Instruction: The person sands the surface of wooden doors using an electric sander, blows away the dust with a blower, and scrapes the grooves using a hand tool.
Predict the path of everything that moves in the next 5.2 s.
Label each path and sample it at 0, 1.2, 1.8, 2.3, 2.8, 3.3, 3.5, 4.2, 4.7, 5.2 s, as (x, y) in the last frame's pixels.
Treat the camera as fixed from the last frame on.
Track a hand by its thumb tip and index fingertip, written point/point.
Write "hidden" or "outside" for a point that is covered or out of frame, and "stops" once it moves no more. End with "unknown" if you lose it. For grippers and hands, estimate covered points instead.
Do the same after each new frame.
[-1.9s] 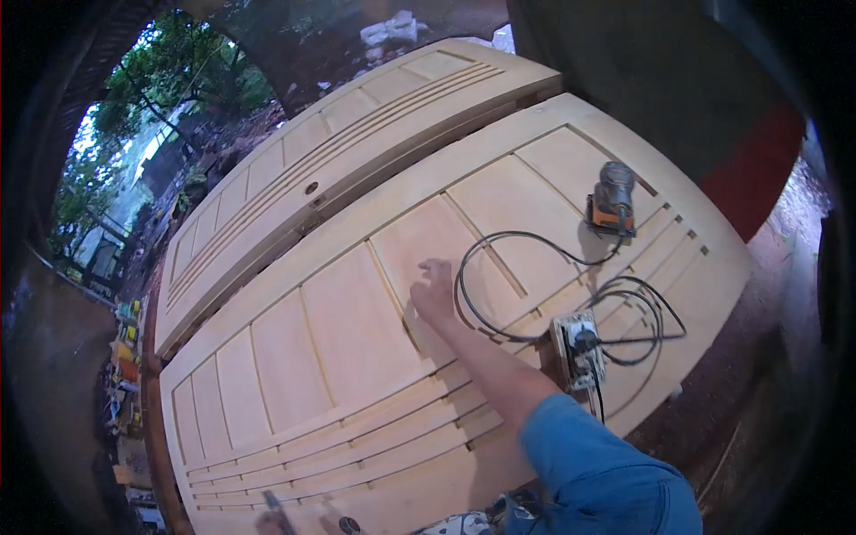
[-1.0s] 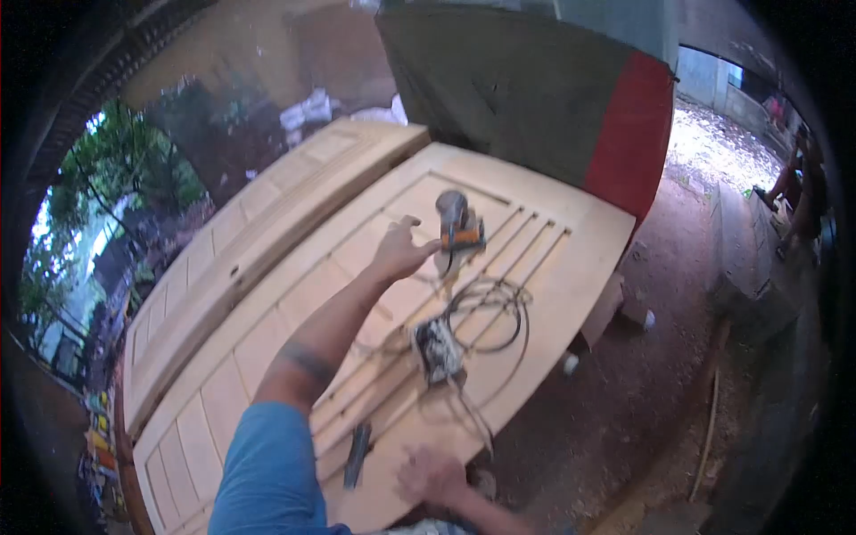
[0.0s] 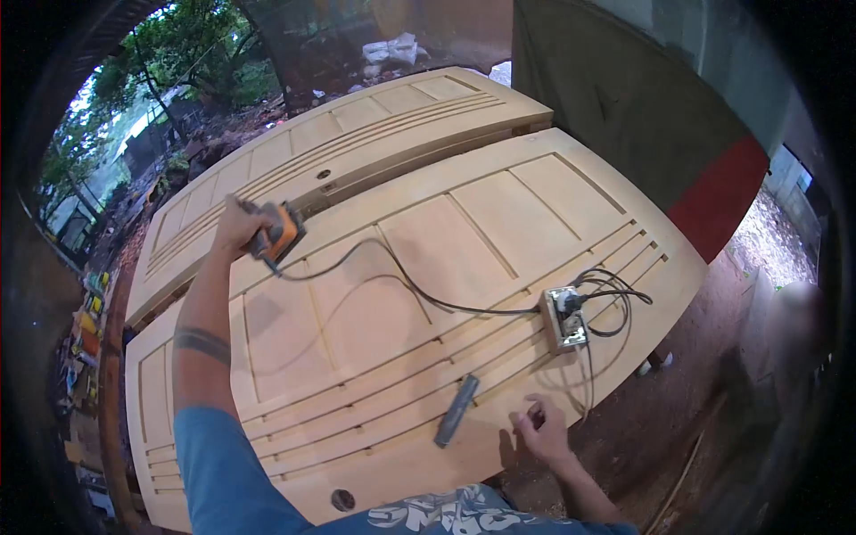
orange and grey electric sander: (274, 233) (374, 185) (455, 153) (457, 154) (402, 174) (450, 159) (395, 182) (450, 172) (400, 189) (447, 174)
left hand: (268, 221)/(248, 204) (382, 168)/(370, 154) (463, 139)/(456, 139) (463, 143)/(454, 143) (414, 156)/(403, 152) (458, 144)/(450, 139) (404, 165)/(393, 147) (459, 155)/(446, 139) (412, 174)/(398, 155) (459, 158)/(450, 140)
right hand: (516, 416)/(527, 400) (491, 361)/(493, 350) (496, 362)/(494, 357) (501, 360)/(498, 358) (498, 367)/(493, 366) (492, 371)/(490, 370) (492, 373)/(491, 364) (498, 359)/(499, 354) (492, 383)/(485, 377) (495, 365)/(494, 361)

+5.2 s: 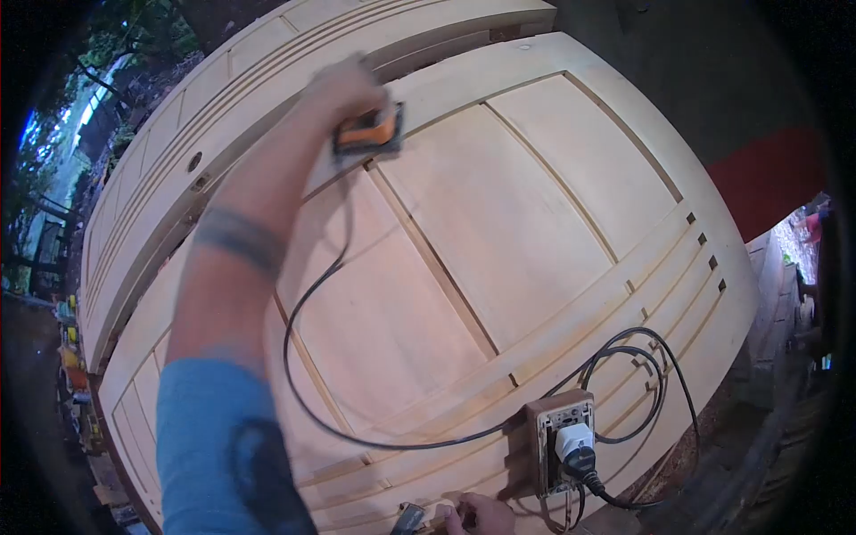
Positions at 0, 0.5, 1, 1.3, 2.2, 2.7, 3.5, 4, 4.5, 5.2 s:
orange and grey electric sander: (368, 126) (448, 93) (394, 115) (235, 227) (179, 272) (267, 193) (170, 298) (237, 210) (234, 178) (148, 297)
left hand: (381, 98)/(364, 64) (464, 74)/(452, 45) (402, 89)/(385, 53) (229, 215)/(208, 176) (196, 426)/(171, 397) (224, 494)/(215, 480) (226, 493)/(208, 479) (224, 495)/(214, 480) (235, 498)/(223, 484) (222, 495)/(208, 478)
right hand: (444, 514)/(447, 492) (452, 512)/(446, 509) (457, 519)/(453, 513) (455, 513)/(463, 503) (153, 256)/(163, 208) (264, 199)/(255, 139) (153, 275)/(148, 252) (218, 198)/(225, 164) (209, 178)/(212, 131) (129, 283)/(129, 262)

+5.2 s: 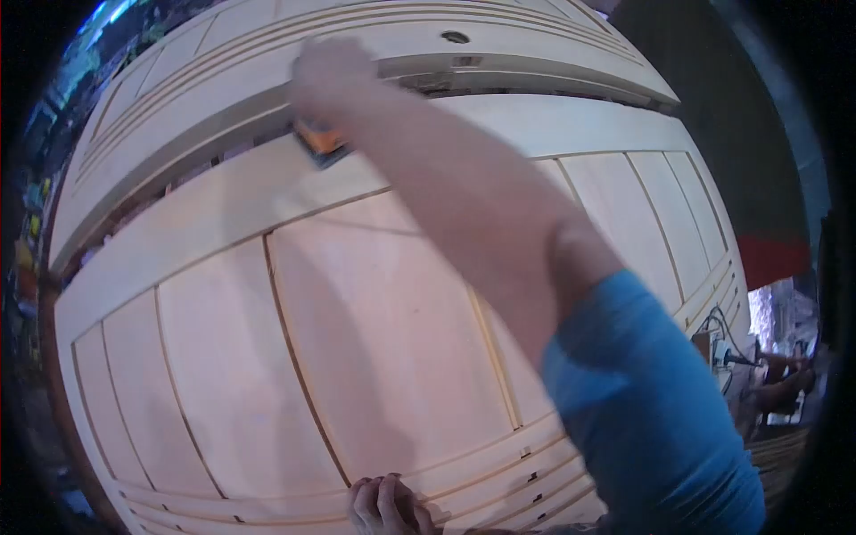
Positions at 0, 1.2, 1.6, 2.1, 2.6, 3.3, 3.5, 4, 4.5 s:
orange and grey electric sander: (321, 134) (628, 102) (588, 102) (372, 122) (177, 248) (502, 129) (485, 125) (455, 151) (535, 130)
left hand: (413, 500)/(391, 478) (411, 496)/(385, 480) (428, 496)/(398, 481) outside outside outside outside outside outside
right hand: (308, 92)/(318, 66) (625, 84)/(634, 70) (582, 84)/(594, 58) (346, 104)/(367, 48) (154, 216)/(158, 181) (492, 103)/(507, 65) (470, 99)/(492, 58) (448, 113)/(460, 79) (532, 110)/(549, 70)

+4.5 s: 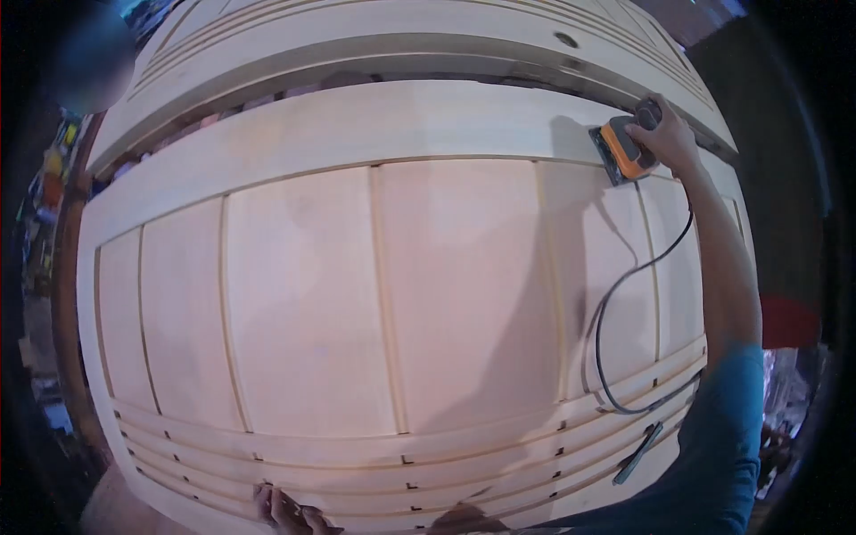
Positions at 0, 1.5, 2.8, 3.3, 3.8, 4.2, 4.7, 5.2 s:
orange and grey electric sander: (626, 144) (209, 172) hidden hidden (524, 80) (339, 83) (206, 125) (360, 99)
left hand: (304, 507)/(274, 488) (210, 504)/(194, 489) unknown
right hand: (629, 128)/(648, 98) (188, 151)/(192, 107) unknown

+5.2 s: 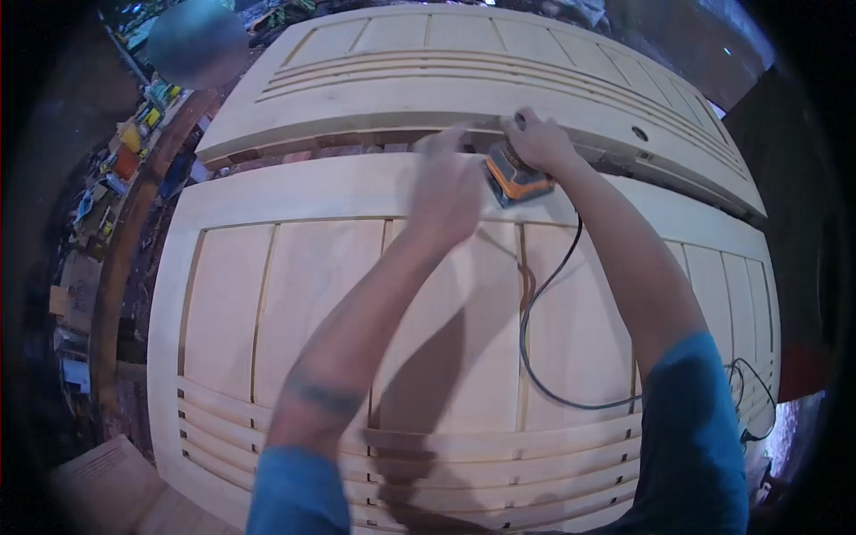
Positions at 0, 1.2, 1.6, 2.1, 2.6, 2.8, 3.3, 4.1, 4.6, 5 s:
orange and grey electric sander: (516, 171) (258, 168) (406, 161) (432, 175) (538, 206) (609, 218) (607, 211) (389, 193) (654, 225) (718, 238)
left hand: (485, 165)/(476, 137) (260, 149)/(245, 133) (415, 145)/(407, 111) (450, 154)/(435, 123) (550, 193)/(538, 150) (623, 204)/(617, 170) (625, 189)/(618, 163) (394, 176)/(380, 136) (664, 217)/(663, 182) (729, 232)/(731, 208)
right hand: (505, 128)/(523, 114) (669, 277)/(676, 263) (659, 278)/(673, 262) (661, 278)/(674, 264) (662, 283)/(676, 269) (665, 284)/(679, 270) (665, 283)/(677, 271) (666, 280)/(675, 266) (701, 292)/(714, 283) (690, 296)/(704, 280)

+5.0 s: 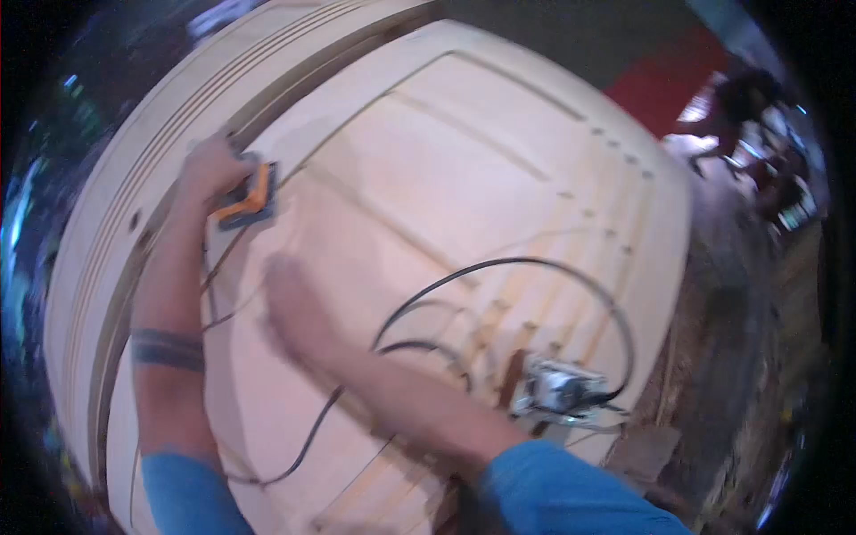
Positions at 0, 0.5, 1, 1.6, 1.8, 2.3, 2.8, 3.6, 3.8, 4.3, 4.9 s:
orange and grey electric sander: (246, 191) (221, 180) (126, 330) (111, 456) (110, 481) (110, 507) (112, 514) (120, 515) (122, 522) (124, 499) (116, 497)
left hand: (245, 164)/(231, 132) (216, 147)/(203, 128) (112, 317)/(101, 300) (97, 451)/(87, 440) (98, 477)/(88, 467) (100, 503)/(92, 497) (106, 511)/(93, 503) (111, 509)/(97, 499) (112, 514)/(98, 505) (113, 493)/(100, 481) (108, 492)/(94, 480)
right hand: (271, 309)/(272, 265) (263, 312)/(268, 268) (265, 309)/(266, 278) (202, 440)/(196, 421) (195, 438)/(202, 420) (198, 430)/(213, 414) (207, 423)/(220, 404) (201, 431)/(210, 414) (200, 431)/(208, 416) (198, 439)/(206, 424) (204, 433)/(210, 416)

